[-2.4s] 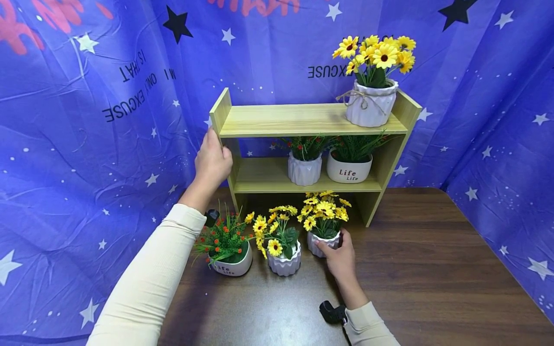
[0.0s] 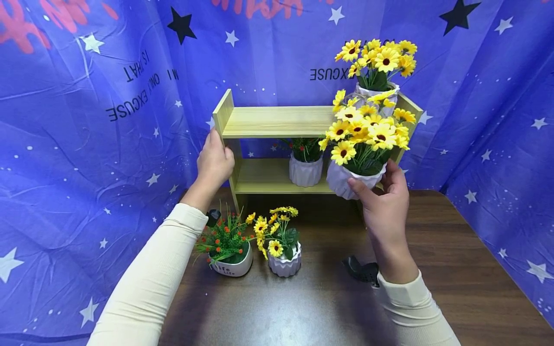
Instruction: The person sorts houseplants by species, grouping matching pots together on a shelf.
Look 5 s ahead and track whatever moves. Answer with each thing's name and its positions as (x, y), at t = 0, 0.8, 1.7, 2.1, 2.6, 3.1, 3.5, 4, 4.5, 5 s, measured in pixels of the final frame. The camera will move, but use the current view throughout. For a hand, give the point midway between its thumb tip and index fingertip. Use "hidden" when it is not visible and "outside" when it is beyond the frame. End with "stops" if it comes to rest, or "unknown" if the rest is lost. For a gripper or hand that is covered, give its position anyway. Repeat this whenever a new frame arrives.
white ribbed pot with dense yellow daisies: (359, 155) (334, 103) (316, 90) (314, 87) stops
right hand: (364, 168) (339, 113) (321, 98) (321, 93) (330, 107) (326, 177) (317, 218) (297, 249) (288, 254) (287, 255)

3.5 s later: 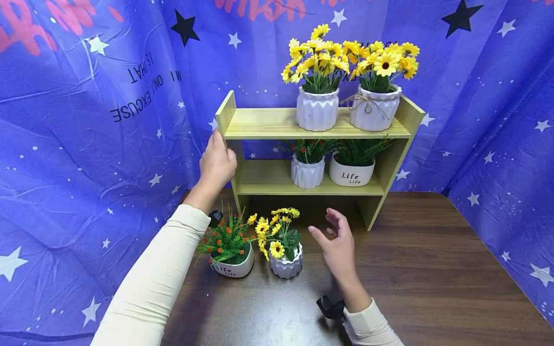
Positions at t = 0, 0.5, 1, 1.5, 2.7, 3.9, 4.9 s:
white ribbed pot with sparse yellow daisies and broad leaves: (283, 248) (283, 248) (283, 248) (283, 247) (283, 247) (287, 231) (299, 171)
right hand: (319, 219) (298, 250) (290, 255) (289, 256) (289, 256) (294, 239) (308, 181)

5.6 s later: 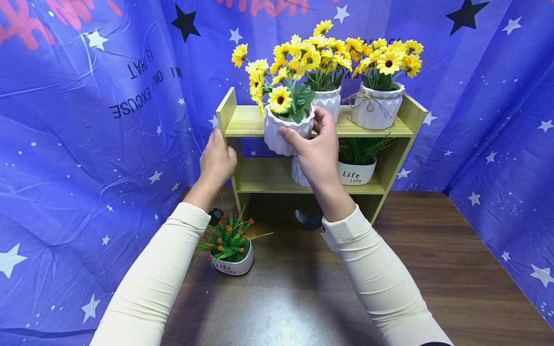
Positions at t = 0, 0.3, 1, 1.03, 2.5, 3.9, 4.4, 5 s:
white ribbed pot with sparse yellow daisies and broad leaves: (287, 108) (279, 104) (273, 95) (272, 95) (269, 91) stops
right hand: (294, 117) (285, 111) (278, 101) (277, 101) (287, 143) (245, 254) (239, 254) (238, 251)

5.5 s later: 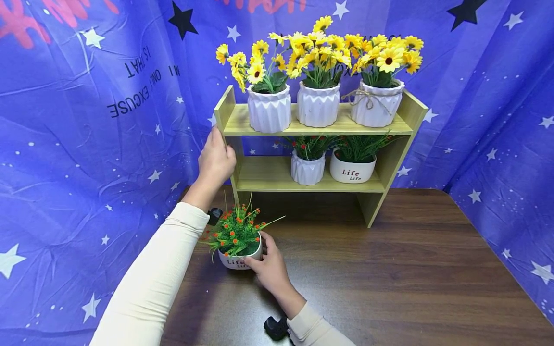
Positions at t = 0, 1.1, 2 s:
oval white Life pot with orange flowers: (239, 240) (268, 187) (265, 169)
right hand: (249, 246) (281, 195) (277, 173)

